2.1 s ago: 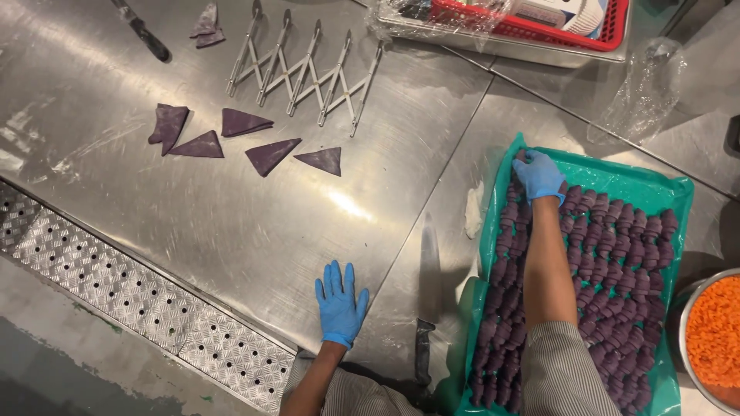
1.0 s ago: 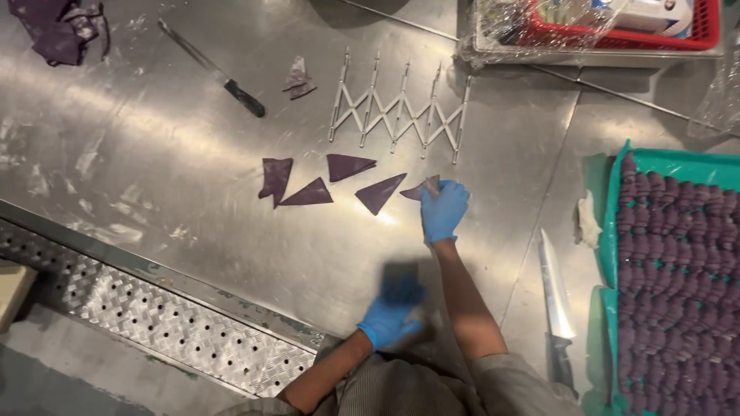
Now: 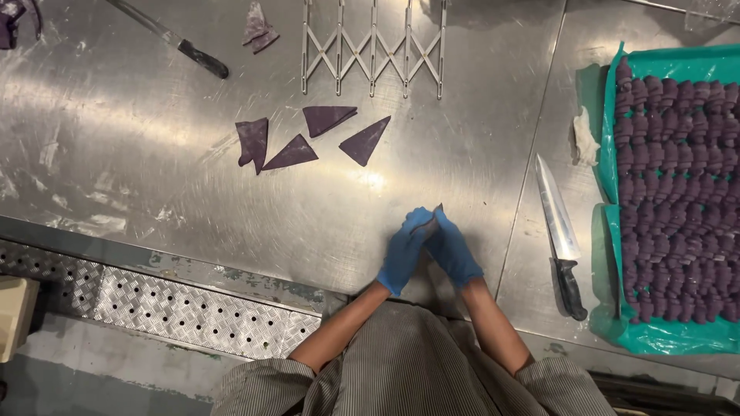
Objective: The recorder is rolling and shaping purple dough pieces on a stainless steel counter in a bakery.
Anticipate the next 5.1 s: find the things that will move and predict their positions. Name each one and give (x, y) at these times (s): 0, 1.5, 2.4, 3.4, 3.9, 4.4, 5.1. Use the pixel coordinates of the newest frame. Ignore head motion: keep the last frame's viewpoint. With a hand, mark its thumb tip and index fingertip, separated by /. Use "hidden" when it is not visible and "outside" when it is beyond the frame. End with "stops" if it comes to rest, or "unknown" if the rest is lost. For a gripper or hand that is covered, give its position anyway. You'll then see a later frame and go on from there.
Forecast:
purple dough piece: (431, 221) (420, 201) (427, 175) (419, 205) stops
left hand: (424, 230)/(430, 216) (436, 270)/(424, 232) (437, 271)/(430, 232) (396, 240)/(402, 228) (405, 229)/(404, 224) (397, 227)/(396, 218) (410, 232)/(402, 229)
right hand: (440, 212)/(414, 214) (423, 180)/(412, 182) (436, 97)/(424, 105) (429, 244)/(426, 233) (426, 237)/(431, 231) (431, 234)/(429, 226) (418, 233)/(424, 226)

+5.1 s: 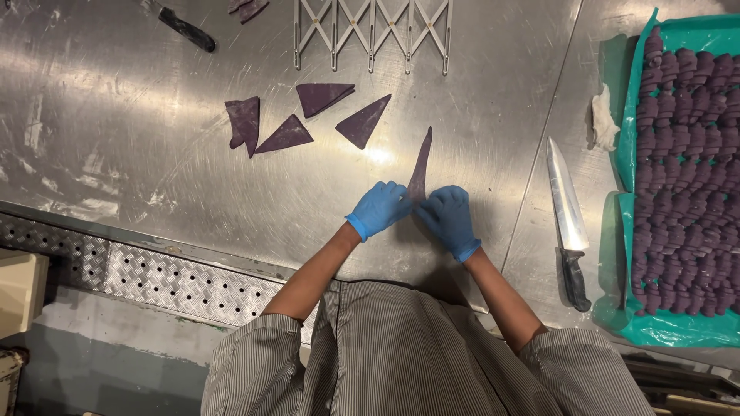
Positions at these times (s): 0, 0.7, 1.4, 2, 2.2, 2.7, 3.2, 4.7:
purple dough piece: (419, 180) (419, 180) (417, 181) (419, 177) (421, 174) (423, 169) (427, 158) (461, 195)
left hand: (409, 209)/(402, 205) (411, 208)/(413, 197) (410, 205)/(411, 193) (414, 200)/(418, 186) (414, 197)/(417, 182) (416, 190)/(420, 176) (417, 173)/(435, 156) (453, 204)/(467, 191)
right hand: (418, 210)/(424, 204) (422, 212)/(421, 202) (422, 207)/(421, 194) (421, 201)/(422, 188) (421, 199)/(422, 185) (421, 193)/(423, 178) (426, 177)/(434, 161) (471, 203)/(475, 165)

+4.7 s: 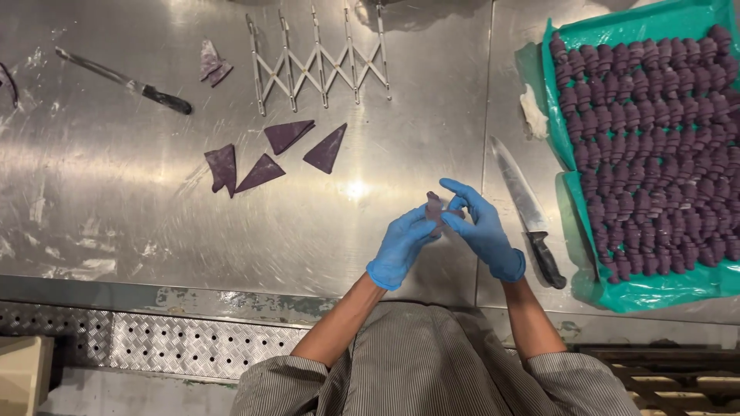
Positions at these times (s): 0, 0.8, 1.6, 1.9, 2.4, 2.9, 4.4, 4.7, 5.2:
purple dough piece: (436, 211) (526, 218) (557, 223) (556, 221) (564, 209) (582, 103) (558, 76) (560, 79) (633, 60)
left hand: (429, 220)/(441, 208) (521, 226)/(529, 214) (551, 230)/(546, 211) (549, 230)/(545, 211) (550, 214)/(540, 196) (515, 188)/(501, 174) (467, 221)/(457, 204) (468, 221)/(460, 204) (473, 224)/(464, 208)
right hand: (446, 217)/(443, 183) (541, 218)/(536, 187) (574, 222)/(570, 192) (573, 223)/(571, 192) (582, 212)/(571, 184) (581, 107)/(576, 116) (549, 73)/(563, 85) (553, 72)/(568, 87) (632, 55)/(629, 62)

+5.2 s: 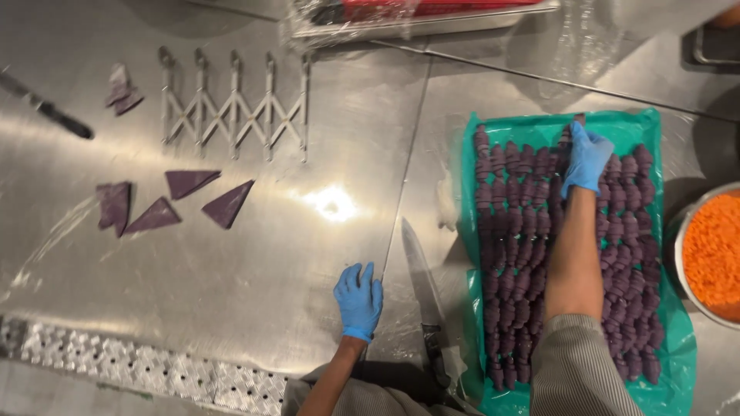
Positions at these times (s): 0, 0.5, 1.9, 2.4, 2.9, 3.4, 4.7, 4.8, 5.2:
purple dough piece: (577, 125) (628, 131) hidden hidden hidden hidden hidden hidden hidden
purple dough piece: (228, 206) (228, 206) (251, 198) (232, 303) (246, 311) (246, 299) (282, 297) (284, 297) (276, 299)
purple dough triangle: (229, 207) (229, 207) (256, 198) (246, 299) (262, 308) (283, 292) (300, 265) stops
left hand: (378, 282)/(372, 264) (367, 273)/(359, 255) (271, 201)/(267, 198) (248, 284)/(273, 270) (270, 300)/(281, 290) (266, 296)/(273, 292) (292, 307)/(300, 300) (297, 311)/(305, 306) (317, 344)/(309, 308)
right hand: (576, 120)/(573, 126) (624, 127)/(630, 143) (329, 286)/(333, 270) (247, 310)/(263, 284) (275, 308)/(278, 303) (304, 290)/(298, 294) (298, 277)/(290, 276) (295, 279)/(290, 278) (289, 288)/(288, 285)

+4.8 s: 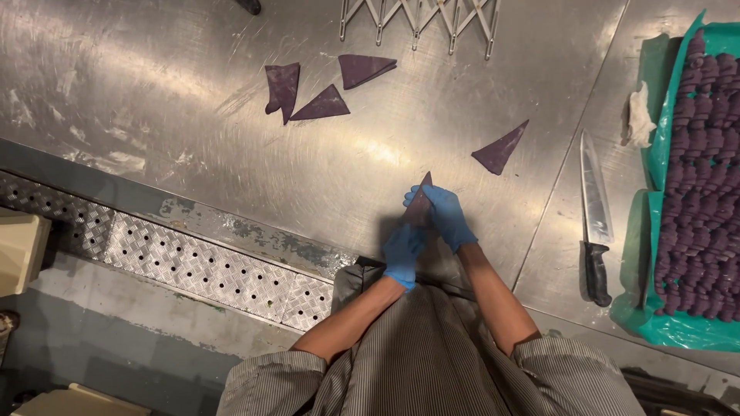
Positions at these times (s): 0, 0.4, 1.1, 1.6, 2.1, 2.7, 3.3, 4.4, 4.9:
purple dough piece: (417, 205) (424, 201) (431, 165) (433, 157) (428, 185) (423, 200) stops
left hand: (404, 230)/(409, 226) (437, 260)/(432, 223) (444, 262)/(434, 223) (448, 259)/(433, 219) (410, 235)/(417, 217) (400, 226)/(404, 222) (408, 229)/(409, 224) (415, 218)/(409, 218) (417, 222)/(410, 219)
right hand: (427, 189)/(415, 190) (425, 195)/(418, 194) (438, 86)/(431, 93) (444, 45)/(436, 56) (446, 154)/(450, 139) (436, 234)/(436, 226) (436, 242)/(433, 226) (425, 230)/(434, 219) (425, 228)/(437, 220)

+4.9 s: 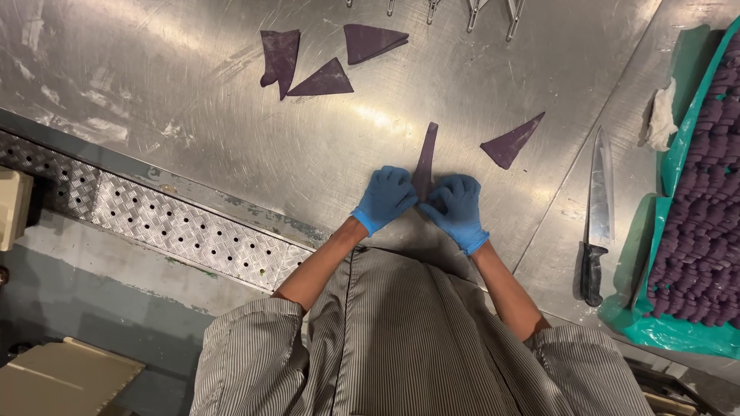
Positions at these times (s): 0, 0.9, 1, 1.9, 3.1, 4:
purple dough piece: (423, 176) (422, 174) (423, 174) (424, 163) (447, 172) (505, 197)
left hand: (415, 199)/(407, 196) (413, 204)/(416, 194) (412, 201)/(417, 194) (417, 187)/(418, 173) (430, 166)/(445, 160) (493, 204)/(506, 190)
right hand: (423, 206)/(436, 199) (428, 206)/(427, 193) (427, 202)/(428, 189) (427, 187)/(428, 172) (456, 177)/(454, 143) (513, 209)/(521, 165)

